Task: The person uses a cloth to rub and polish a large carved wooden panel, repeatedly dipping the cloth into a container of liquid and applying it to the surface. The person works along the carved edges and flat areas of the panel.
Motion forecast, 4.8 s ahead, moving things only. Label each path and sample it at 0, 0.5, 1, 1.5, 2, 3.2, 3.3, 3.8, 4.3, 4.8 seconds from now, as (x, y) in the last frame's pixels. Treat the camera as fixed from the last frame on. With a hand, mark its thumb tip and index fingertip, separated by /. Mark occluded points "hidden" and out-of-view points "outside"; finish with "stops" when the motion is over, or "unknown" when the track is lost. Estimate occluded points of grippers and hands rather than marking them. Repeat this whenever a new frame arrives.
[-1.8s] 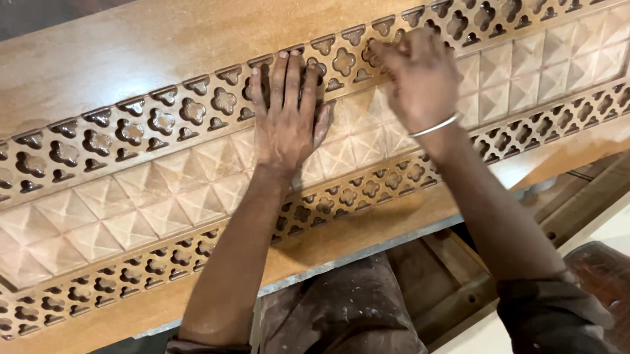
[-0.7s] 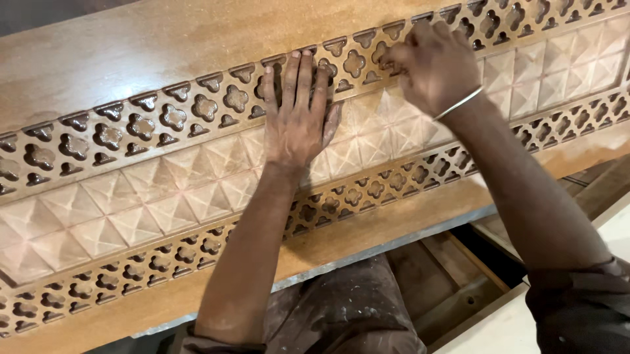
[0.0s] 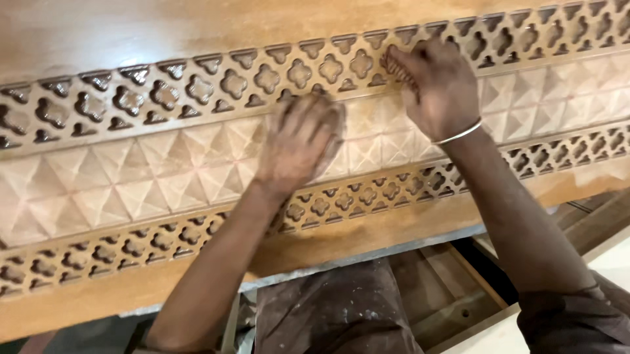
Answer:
brown striped cloth: (398, 68) (320, 111) (310, 118) (316, 124) (317, 120) (342, 125) (300, 137) (237, 138) (241, 110) (217, 113)
left hand: (336, 137)/(330, 113) (188, 124)/(158, 88) (180, 124)/(147, 93) (184, 122)/(150, 89) (183, 122)/(151, 90) (166, 132)/(122, 107) (157, 145)/(114, 120) (110, 136)/(71, 110) (117, 139)/(79, 111) (159, 127)/(118, 98)
right hand: (413, 82)/(402, 53) (320, 120)/(313, 94) (304, 117)/(310, 109) (297, 117)/(303, 109) (301, 124)/(305, 109) (349, 144)/(338, 125) (316, 150)/(302, 130) (232, 140)/(218, 127) (244, 111)/(237, 97) (223, 111)/(214, 102)

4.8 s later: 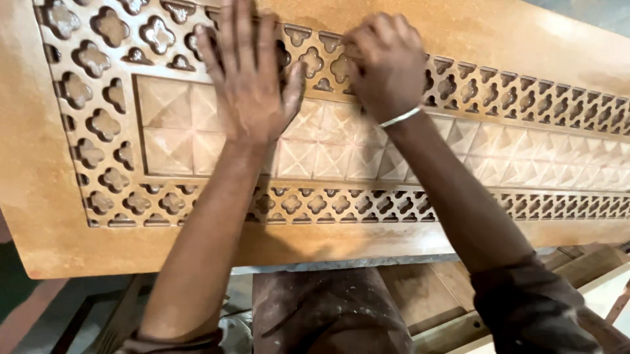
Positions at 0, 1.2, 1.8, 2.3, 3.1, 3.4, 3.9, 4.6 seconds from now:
brown striped cloth: (355, 61) (388, 65) (376, 59) (389, 45) (370, 36) (375, 45) (364, 52) (375, 93)
left hand: (296, 59)/(263, 12) (293, 63)/(266, 21) (289, 66)/(260, 22) (290, 62)/(261, 18) (270, 69)/(234, 14) (259, 73)/(212, 32) (279, 81)/(247, 37) (295, 96)/(268, 54)
right hand: (360, 61)/(360, 47) (380, 76)/(371, 53) (370, 58)/(375, 49) (396, 38)/(381, 32) (373, 66)/(364, 35) (393, 77)/(382, 31) (383, 73)/(361, 40) (380, 114)/(374, 76)

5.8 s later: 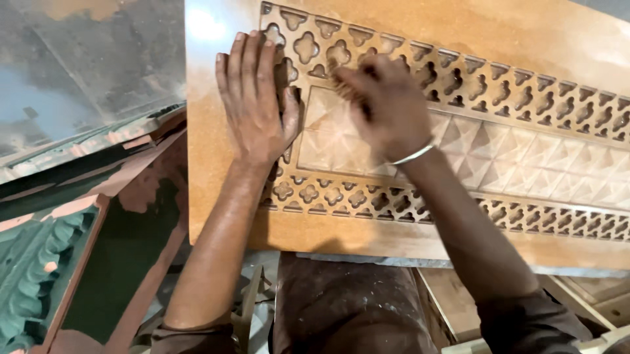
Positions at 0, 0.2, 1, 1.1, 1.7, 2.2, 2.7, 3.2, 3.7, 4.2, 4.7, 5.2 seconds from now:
brown striped cloth: (350, 87) (323, 79) (316, 65) (340, 81) (486, 102) (367, 86) (447, 88) (470, 75) (478, 66) (481, 69) (547, 102) (438, 46)
left hand: (286, 86)/(267, 41) (286, 88)/(266, 41) (278, 89)/(260, 38) (280, 89)/(261, 38) (288, 86)/(277, 41) (302, 84)/(294, 43) (319, 84)/(316, 44) (421, 50)/(423, 13) (422, 57)/(422, 14) (420, 59)/(422, 13) (423, 58)/(422, 17) (420, 45)/outside
right hand: (358, 104)/(346, 71) (321, 97)/(320, 74) (318, 68)/(326, 70) (338, 65)/(344, 69) (481, 113)/(470, 90) (376, 104)/(368, 80) (451, 106)/(460, 82) (462, 76)/(478, 58) (476, 72)/(475, 68) (485, 77)/(491, 57) (541, 98)/(547, 91) (435, 70)/(440, 53)

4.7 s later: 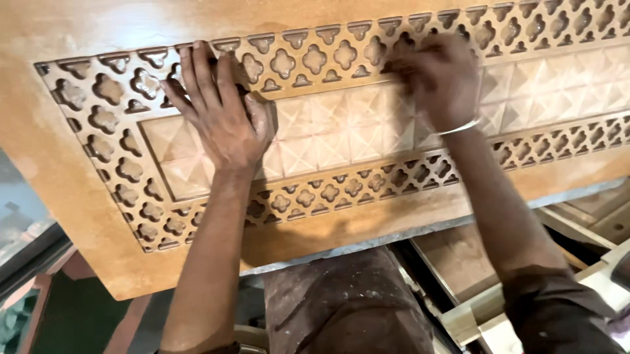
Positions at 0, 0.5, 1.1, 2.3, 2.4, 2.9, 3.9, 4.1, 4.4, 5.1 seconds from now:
brown striped cloth: (402, 69) (261, 70) (358, 66) (353, 64) (388, 53) (315, 51) (409, 47) (407, 49) (404, 49) (398, 45)
left hand: (249, 90)/(227, 55) (233, 85)/(211, 41) (265, 79)/(236, 35) (263, 80)/(233, 36) (264, 81)/(233, 37) (257, 87)/(222, 44) (350, 73)/(324, 33) (349, 74)/(324, 31) (351, 75)/(327, 31) (345, 74)/(320, 31)
right hand: (396, 67)/(395, 59) (274, 92)/(267, 76) (358, 72)/(356, 57) (339, 50)/(345, 52) (377, 54)/(387, 43) (323, 92)/(301, 72) (408, 71)/(414, 32) (411, 73)/(415, 39) (409, 71)/(406, 32) (402, 76)/(402, 36)

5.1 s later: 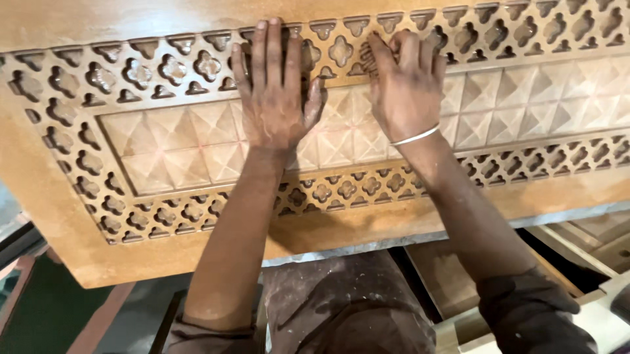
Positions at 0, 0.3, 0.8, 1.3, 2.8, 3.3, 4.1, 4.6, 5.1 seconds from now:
brown striped cloth: (372, 56) (407, 53) (374, 75) (369, 97) (282, 56) (261, 62) (339, 27) (360, 24) (270, 26)
left hand: (315, 80)/(291, 36) (314, 81)/(291, 40) (319, 92)/(301, 52) (302, 108)/(295, 80) (256, 106)/(234, 70) (253, 105)/(234, 71) (245, 100)/(224, 69) (234, 102)/(202, 62) (235, 87)/(210, 50)
right hand: (378, 87)/(375, 47) (415, 63)/(406, 37) (377, 49)/(367, 37) (385, 70)/(376, 45) (262, 52)/(266, 50) (254, 54)/(255, 48) (352, 49)/(321, 12) (372, 35)/(361, 19) (286, 70)/(264, 48)

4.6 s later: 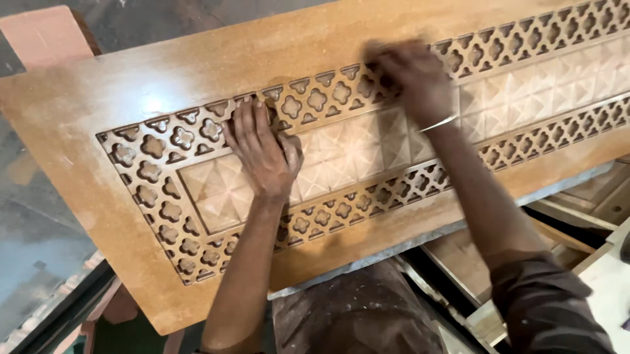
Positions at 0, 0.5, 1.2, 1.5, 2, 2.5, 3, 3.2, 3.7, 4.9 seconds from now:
brown striped cloth: (384, 65) (311, 71) (566, 64) (536, 57) (544, 62) (533, 60) (575, 58) (541, 66) (528, 39) (499, 51)
left hand: (281, 136)/(257, 104) (289, 123)/(274, 95) (475, 83)/(469, 48) (472, 85)/(466, 48) (473, 85)/(463, 48) (474, 85)/(463, 48) (471, 87)/(459, 50) (474, 85)/(463, 48) (476, 83)/(467, 46) (471, 87)/(461, 49)
right hand: (395, 73)/(385, 61) (323, 105)/(306, 89) (560, 79)/(568, 37) (528, 81)/(533, 49) (541, 77)/(546, 39) (526, 76)/(529, 53) (557, 46)/(553, 38) (532, 64)/(537, 54) (516, 46)/(517, 27) (493, 70)/(486, 41)

